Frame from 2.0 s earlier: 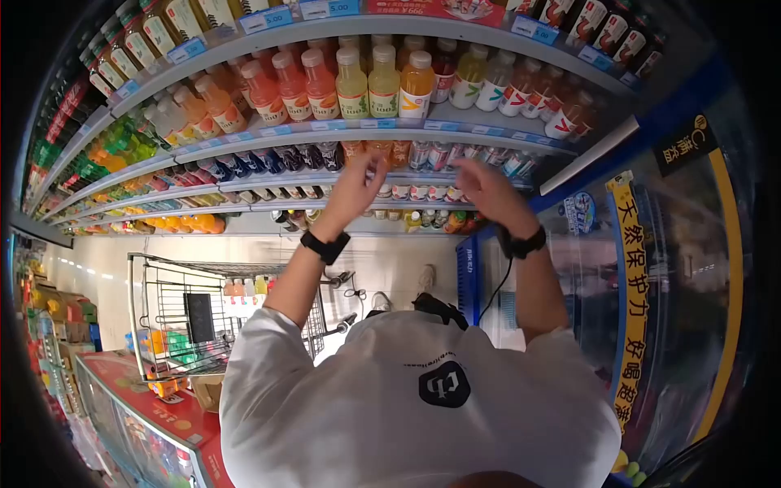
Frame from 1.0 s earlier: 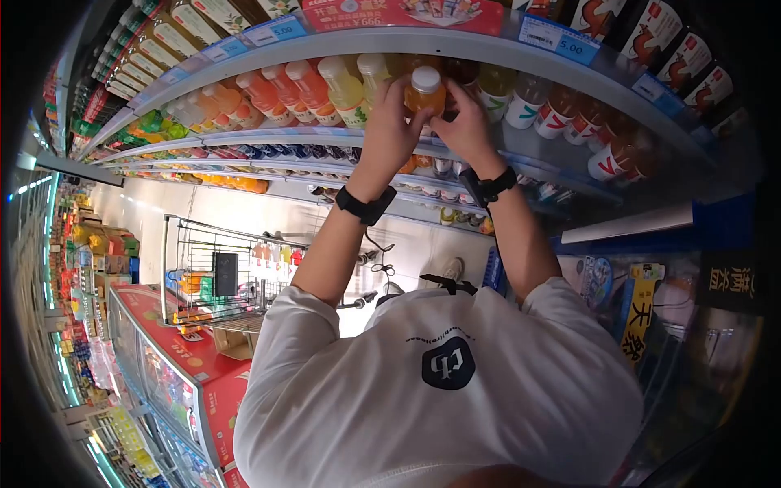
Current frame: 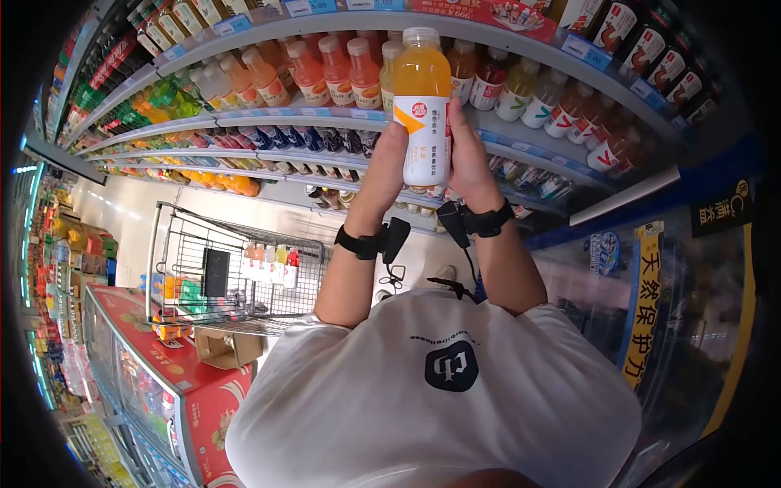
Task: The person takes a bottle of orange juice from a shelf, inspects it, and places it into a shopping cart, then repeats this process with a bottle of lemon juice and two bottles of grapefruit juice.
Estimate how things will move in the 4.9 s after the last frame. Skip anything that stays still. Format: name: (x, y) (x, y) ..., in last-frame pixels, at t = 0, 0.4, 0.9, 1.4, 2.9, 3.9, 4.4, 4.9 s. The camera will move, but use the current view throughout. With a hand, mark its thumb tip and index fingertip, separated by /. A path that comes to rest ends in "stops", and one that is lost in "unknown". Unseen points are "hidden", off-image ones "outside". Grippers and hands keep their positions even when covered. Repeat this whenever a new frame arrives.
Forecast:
orange juice bottle with white label: (422, 110) (435, 119) (440, 118) (443, 118) (333, 173) (212, 310) (233, 282) (296, 273)
left hand: (388, 120)/(422, 115) (414, 123)/(435, 126) (416, 133)/(446, 131) (435, 143)/(446, 132) (316, 202)/(349, 183) (206, 338)/(211, 323) (223, 296)/(234, 300) (286, 283)/(290, 289)
right hand: (459, 99)/(420, 99) (459, 109)/(442, 106) (469, 119)/(442, 117) (464, 117)/(444, 111) (345, 137)/(320, 140) (195, 283)/(202, 278) (226, 251)/(231, 259) (294, 257)/(297, 262)

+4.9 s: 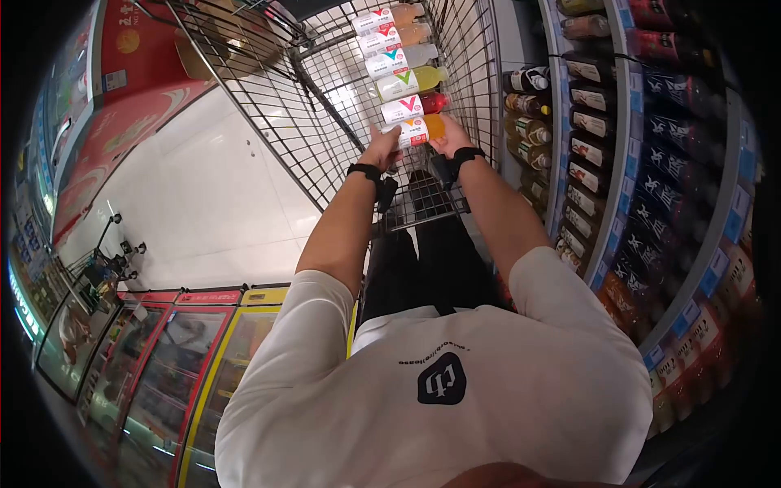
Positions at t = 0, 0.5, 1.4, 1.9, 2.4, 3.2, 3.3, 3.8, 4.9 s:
pale yellow C100 juice bottle: (645, 410) (645, 410) (645, 410) (645, 410) (645, 410) (645, 410) (645, 410) (649, 413) (630, 424)
left hand: (398, 127)/(386, 126) (412, 125)/(398, 116) (385, 148)/(385, 149) (323, 253)/(322, 250) (323, 285)/(324, 279) (564, 345)/(562, 332) (593, 384)/(594, 374) (639, 436)/(651, 434) (623, 451)/(621, 436)
right hand: (442, 113)/(434, 116) (453, 114)/(446, 117) (445, 143)/(444, 139) (464, 250)/(467, 228) (502, 299)/(499, 297) (532, 351)/(533, 347) (560, 383)/(564, 377) (642, 430)/(651, 423) (614, 460)/(627, 444)

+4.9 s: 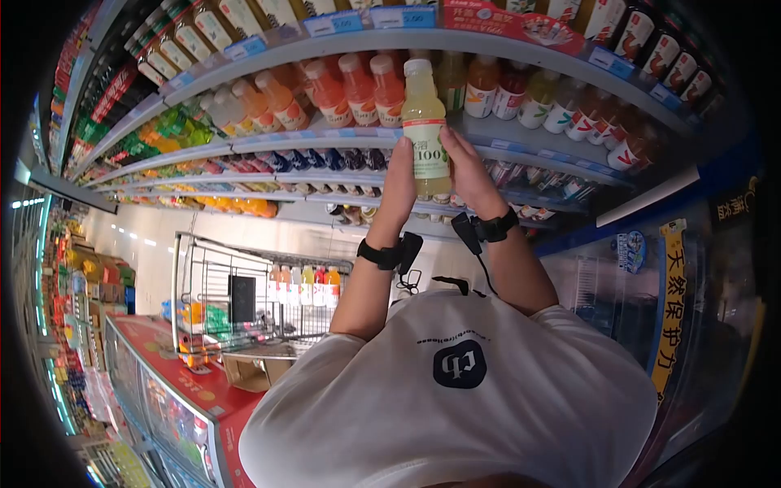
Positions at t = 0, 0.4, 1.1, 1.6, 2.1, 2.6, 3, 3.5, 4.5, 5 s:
pale yellow C100 juice bottle: (426, 129) (426, 135) (423, 138) (438, 141) (449, 142) (452, 152) (423, 197) (325, 271) (304, 304) (320, 297)
right hand: (446, 129)/(425, 125) (448, 133)/(426, 129) (442, 139)/(433, 128) (454, 140)/(440, 131) (466, 140)/(446, 138) (463, 145)/(450, 139) (417, 185)/(409, 177) (319, 232)/(320, 223) (320, 282)/(324, 285) (345, 281)/(346, 286)

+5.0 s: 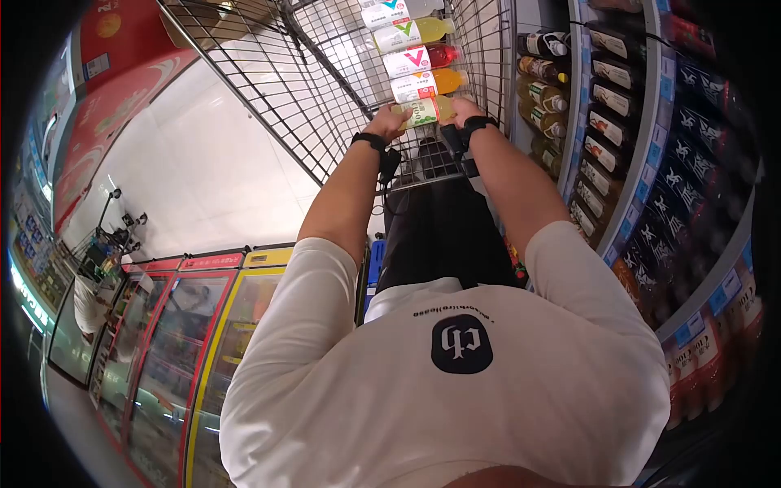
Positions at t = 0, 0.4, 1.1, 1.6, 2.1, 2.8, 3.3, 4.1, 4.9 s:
pale yellow C100 juice bottle: (425, 111) (427, 111) (460, 63) stops
wire shopping cart: (372, 55) (372, 55) (372, 55) (373, 47) (419, 11) outside outside stops
left hand: (412, 108)/(409, 108) (418, 110)/(401, 110) (332, 153)/(318, 147) (331, 154)/(317, 149) (339, 122)/(332, 106) (340, 72)/(325, 57) (318, 188)/(314, 196) (583, 344)/(586, 330) (636, 426)/(653, 424)
right hand: (448, 100)/(439, 101) (448, 103)/(444, 103) (497, 122)/(503, 101) (513, 106)/(521, 100) (539, 95)/(553, 83) (548, 75)/(554, 59) (488, 273)/(486, 270) (539, 341)/(544, 335) (637, 405)/(647, 408)

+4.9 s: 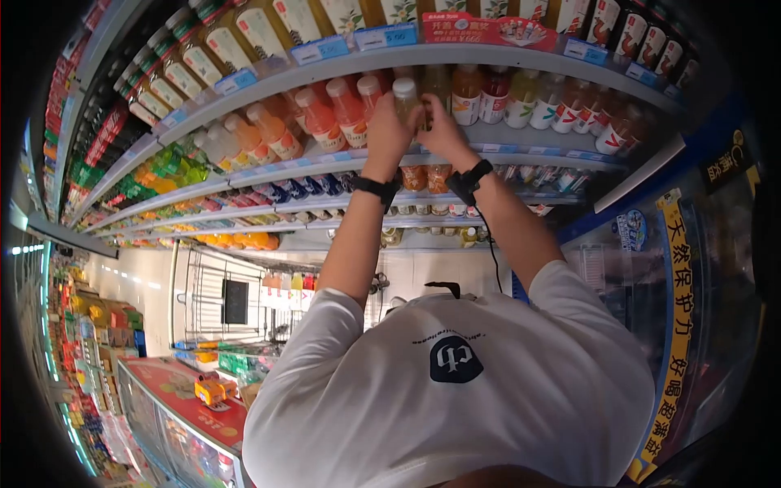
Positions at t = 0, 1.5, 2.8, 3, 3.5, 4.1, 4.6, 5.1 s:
pale yellow C100 juice bottle: (408, 107) (407, 148) (444, 166) (448, 172) (366, 218) (256, 306) (256, 321) (258, 299)
left hand: (417, 111)/(398, 94) (388, 157)/(398, 160) (431, 167)/(442, 155) (453, 190)/(429, 165) (377, 256)/(335, 220) (247, 341)/(246, 330) (242, 342)/(246, 339) (245, 309)/(250, 313)
right hand: (413, 129)/(421, 100) (424, 133)/(405, 144) (459, 168)/(449, 154) (452, 174)/(452, 153) (356, 209)/(357, 196) (239, 300)/(241, 291) (244, 298)/(248, 302) (248, 283)/(255, 290)

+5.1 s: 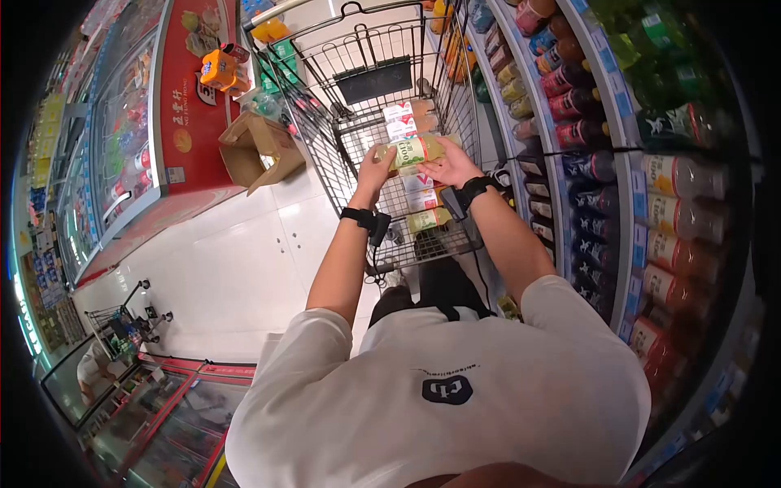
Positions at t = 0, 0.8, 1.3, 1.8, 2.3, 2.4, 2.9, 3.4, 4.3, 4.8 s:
pale yellow C100 juice bottle: (412, 151) (404, 103) stops
pink grapefruit juice bottle: (640, 387) (640, 387) (640, 387) (640, 387) (640, 387) (640, 387) (640, 387) (640, 387) (633, 415) (617, 374)
left hand: (394, 148)/(386, 146) (386, 103)/(382, 107) (386, 130)/(388, 134) (382, 217)/(380, 216) (339, 292)/(340, 295) (337, 298)/(337, 297) (482, 282)/(477, 273) (632, 416)/(645, 407) (621, 439)/(639, 434) (621, 396)/(618, 390)
right hand: (437, 136)/(427, 143) (417, 95)/(414, 100) (416, 132)/(417, 130) (436, 210)/(430, 208) (480, 334)/(483, 334) (479, 357)/(481, 356) (530, 369)/(530, 366) (622, 424)/(634, 419) (618, 426)/(638, 430) (626, 405)/(619, 383)

